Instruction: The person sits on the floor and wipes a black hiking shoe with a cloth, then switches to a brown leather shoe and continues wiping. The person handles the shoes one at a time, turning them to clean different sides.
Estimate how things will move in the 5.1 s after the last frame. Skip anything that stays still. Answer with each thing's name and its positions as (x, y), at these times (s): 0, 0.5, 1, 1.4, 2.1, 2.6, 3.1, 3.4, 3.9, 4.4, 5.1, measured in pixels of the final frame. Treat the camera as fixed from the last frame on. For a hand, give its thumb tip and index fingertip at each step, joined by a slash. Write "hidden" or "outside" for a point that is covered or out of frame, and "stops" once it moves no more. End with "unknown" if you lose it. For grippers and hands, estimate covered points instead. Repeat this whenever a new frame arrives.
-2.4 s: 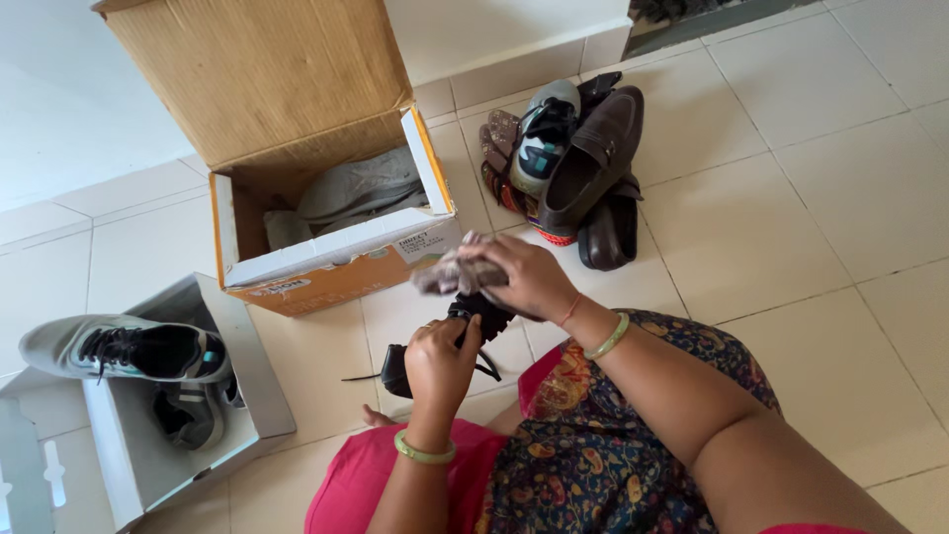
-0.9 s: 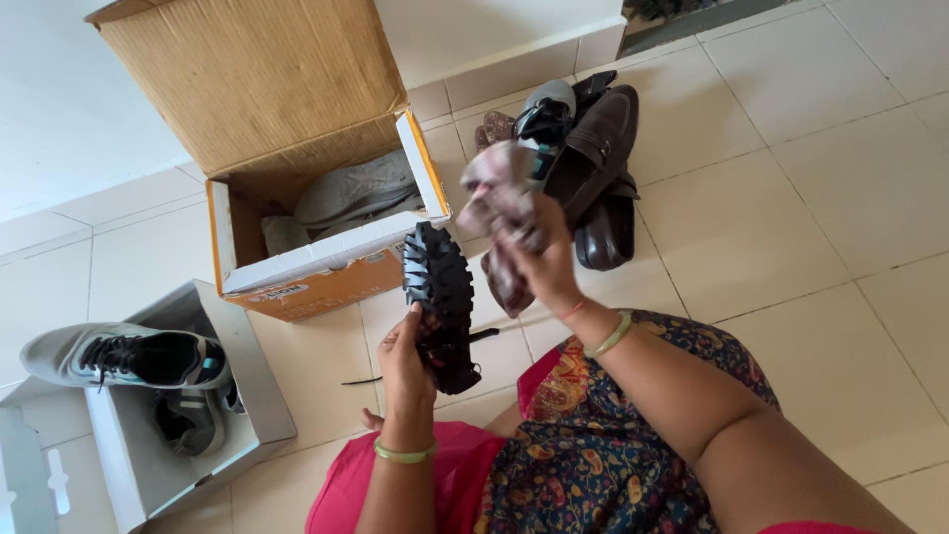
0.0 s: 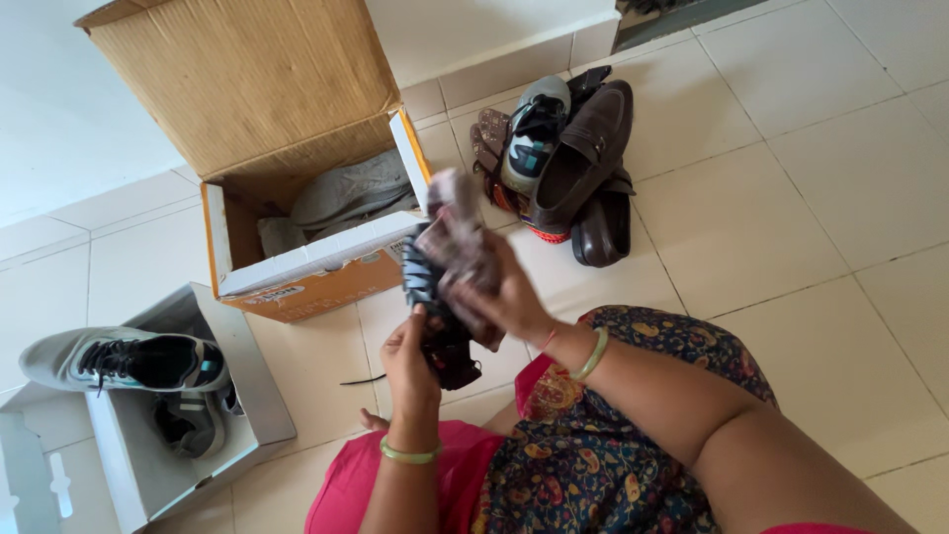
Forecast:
black strappy lace-up sandal: (437, 314) (443, 305) (446, 314) (443, 303) (453, 295) (445, 316) (440, 303) (445, 305) (452, 301) (432, 301) (430, 299)
brown plaid cloth: (461, 252) (490, 246) (468, 262) (502, 233) (493, 237) (453, 246) (490, 250) (500, 247) (491, 254) (466, 267) (467, 265)
left hand: (416, 311)/(431, 323) (411, 312)/(424, 319) (440, 312)/(455, 324) (420, 312)/(435, 320) (446, 315)/(448, 343) (436, 313)/(450, 324) (414, 313)/(428, 321) (416, 313)/(430, 321) (419, 315)/(429, 329) (413, 315)/(427, 326) (405, 314)/(420, 313)
right hand: (459, 289)/(478, 231) (500, 234)/(497, 213) (474, 270)/(479, 229) (518, 217)/(515, 199) (512, 223)/(499, 211) (455, 284)/(462, 241) (501, 237)/(504, 217) (499, 245)/(494, 224) (500, 238)/(482, 233) (455, 292)/(459, 257) (462, 295)/(463, 253)

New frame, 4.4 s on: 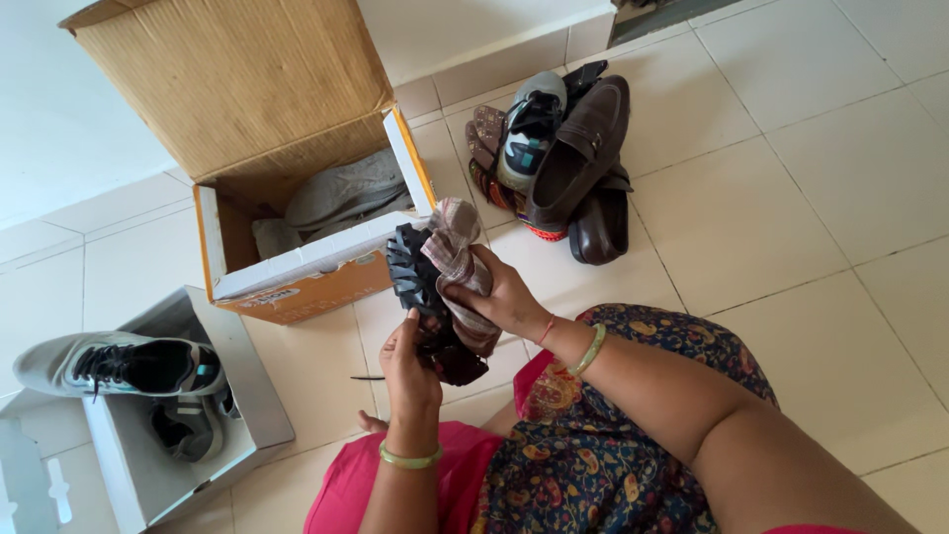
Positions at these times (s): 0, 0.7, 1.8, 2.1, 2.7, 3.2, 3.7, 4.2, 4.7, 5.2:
black strappy lace-up sandal: (427, 301) (426, 299) (435, 304) (434, 310) (431, 293) (439, 283) (440, 279) (462, 315) (454, 313) (443, 323)
brown plaid cloth: (461, 267) (463, 265) (486, 254) (479, 258) (484, 257) (485, 242) (480, 231) (469, 234) (501, 215) (553, 181)
left hand: (409, 316)/(423, 327) (400, 314)/(416, 314) (401, 319)/(417, 312) (403, 319)/(416, 316) (420, 311)/(432, 314) (446, 314)/(433, 328) (385, 311)/(409, 298) (429, 312)/(461, 298) (415, 310)/(455, 293) (390, 308)/(453, 285)
right hand: (450, 292)/(454, 257) (457, 295)/(458, 253) (501, 235)/(487, 220) (498, 236)/(485, 220) (502, 233)/(486, 220) (473, 257)/(468, 240) (474, 256)/(479, 226) (481, 251)/(470, 235) (489, 231)/(502, 205) (540, 193)/(557, 157)

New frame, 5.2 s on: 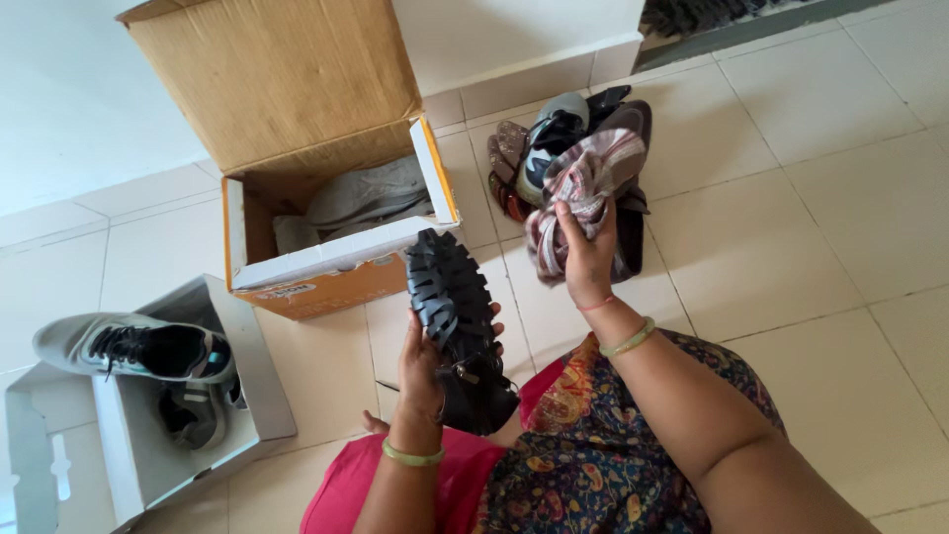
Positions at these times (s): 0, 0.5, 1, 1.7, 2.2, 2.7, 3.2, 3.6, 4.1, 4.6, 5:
black strappy lace-up sandal: (458, 326) (446, 320) (432, 322) (407, 319) (374, 327) (423, 317) (466, 346) (462, 359) (466, 373) (468, 367) (469, 365)
brown plaid cloth: (583, 193) (480, 260) (468, 295) (454, 295) stops
left hand: (408, 309)/(470, 290) (406, 310)/(424, 288) (380, 319)/(432, 293) (355, 325)/(397, 295) (326, 351)/(352, 300) (409, 345)/(365, 287) (344, 335)/(389, 284) (455, 323)/(444, 295) (448, 324)/(447, 312) (449, 320)/(431, 306) (442, 325)/(435, 307)
right hand: (562, 205)/(581, 171) (481, 289)/(489, 242) (475, 284)/(469, 259) (459, 356)/(461, 338) (462, 365)/(471, 349) (462, 318)/(452, 327) (495, 270)/(487, 262) (468, 309)/(463, 298) (475, 295)/(469, 287) (481, 336)/(478, 296) (480, 306)/(480, 300)

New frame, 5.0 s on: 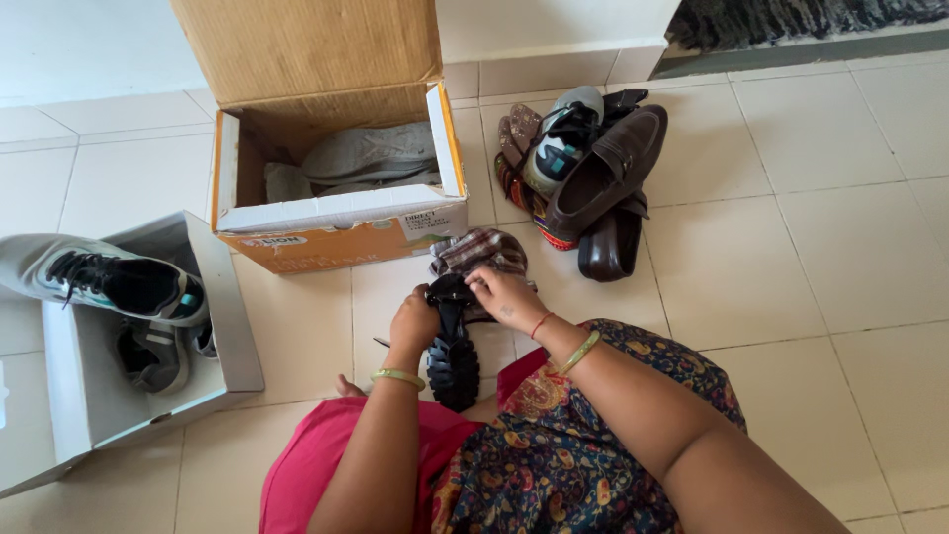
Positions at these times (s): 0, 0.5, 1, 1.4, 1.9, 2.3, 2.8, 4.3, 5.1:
left hand: (429, 303)/(424, 284) (430, 291)/(431, 290) (409, 270)/(410, 269) (372, 260)/(378, 260) (208, 283)/(242, 283) (311, 275)/(307, 284) (418, 329)/(394, 292) (414, 272)/(416, 258) (396, 268)/(405, 272)
right hand: (474, 288)/(473, 283) (471, 294)/(474, 282) (473, 312)/(477, 296) (470, 285)/(478, 262) (479, 266)/(467, 236) (509, 228)/(500, 214) (478, 323)/(484, 294) (467, 289)/(474, 281) (460, 283)/(468, 276)

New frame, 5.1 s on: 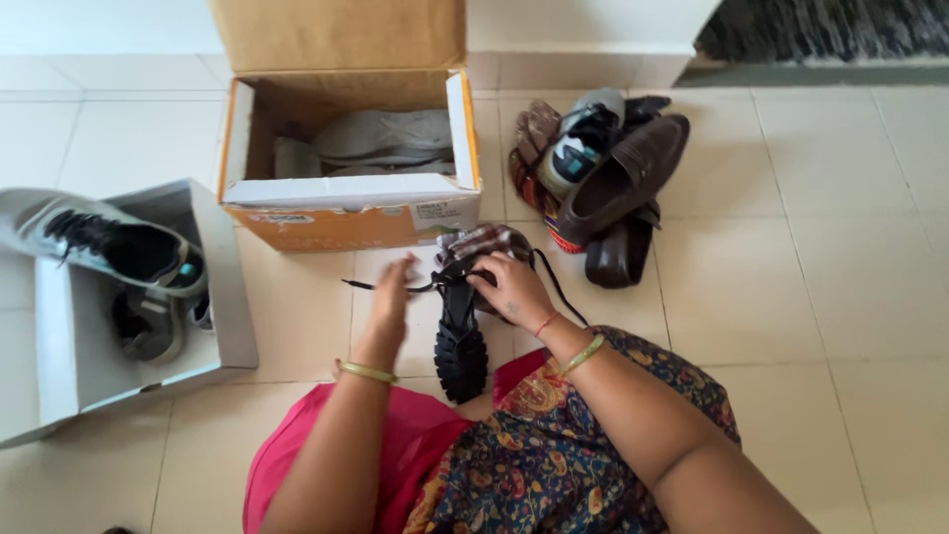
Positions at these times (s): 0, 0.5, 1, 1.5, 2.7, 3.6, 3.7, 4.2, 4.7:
black strappy lace-up sandal: (460, 338) (447, 274) (453, 270) (458, 269) (434, 255) (436, 267) (436, 267) (431, 261) (448, 267)
brown plaid cloth: (485, 249) (485, 249) (485, 249) (485, 249) (485, 249) (485, 249) (489, 273) (460, 275) (452, 304)
left hand: (403, 259)/(411, 264) (415, 266)/(441, 259) (443, 282)/(455, 261) (447, 296)/(448, 289) (417, 279)/(437, 262) (385, 260)/(415, 252) (386, 262)/(412, 252) (384, 258)/(427, 245) (429, 261)/(457, 254)
right hand: (469, 280)/(476, 274) (441, 309)/(441, 294) (486, 252)/(473, 235) (490, 250)/(481, 233) (454, 301)/(452, 289) (499, 294)/(496, 279) (489, 309)/(487, 291) (508, 242)/(513, 226) (473, 267)/(452, 255)

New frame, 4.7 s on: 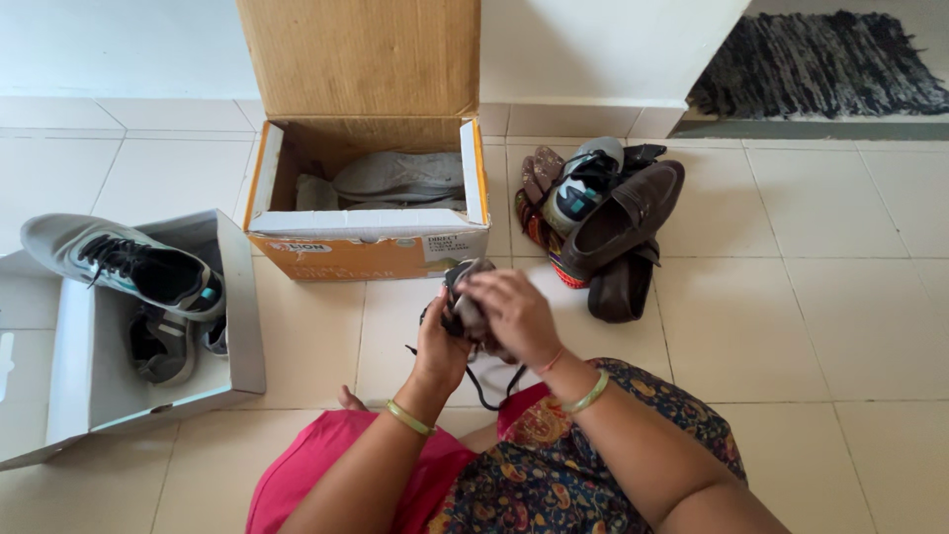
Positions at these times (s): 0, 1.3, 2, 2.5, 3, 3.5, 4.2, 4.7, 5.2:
brown plaid cloth: (480, 304) (503, 290) (501, 315) (498, 307) (495, 281) (496, 304) (529, 310) (534, 307) (544, 292)
left hand: (439, 290)/(466, 284) (408, 279)/(444, 290) (394, 283)/(432, 291) (391, 281)/(428, 290) (412, 281)/(453, 284) (435, 294)/(472, 292) (427, 291)/(465, 290) (388, 279)/(427, 294) (385, 279)/(440, 292)
right hand: (482, 296)/(463, 283) (551, 246)/(544, 233) (496, 325)/(494, 307) (517, 297)/(524, 278) (513, 267)/(508, 265) (482, 292)/(477, 282) (495, 281)/(501, 273) (532, 259)/(525, 260) (483, 330)/(485, 275)

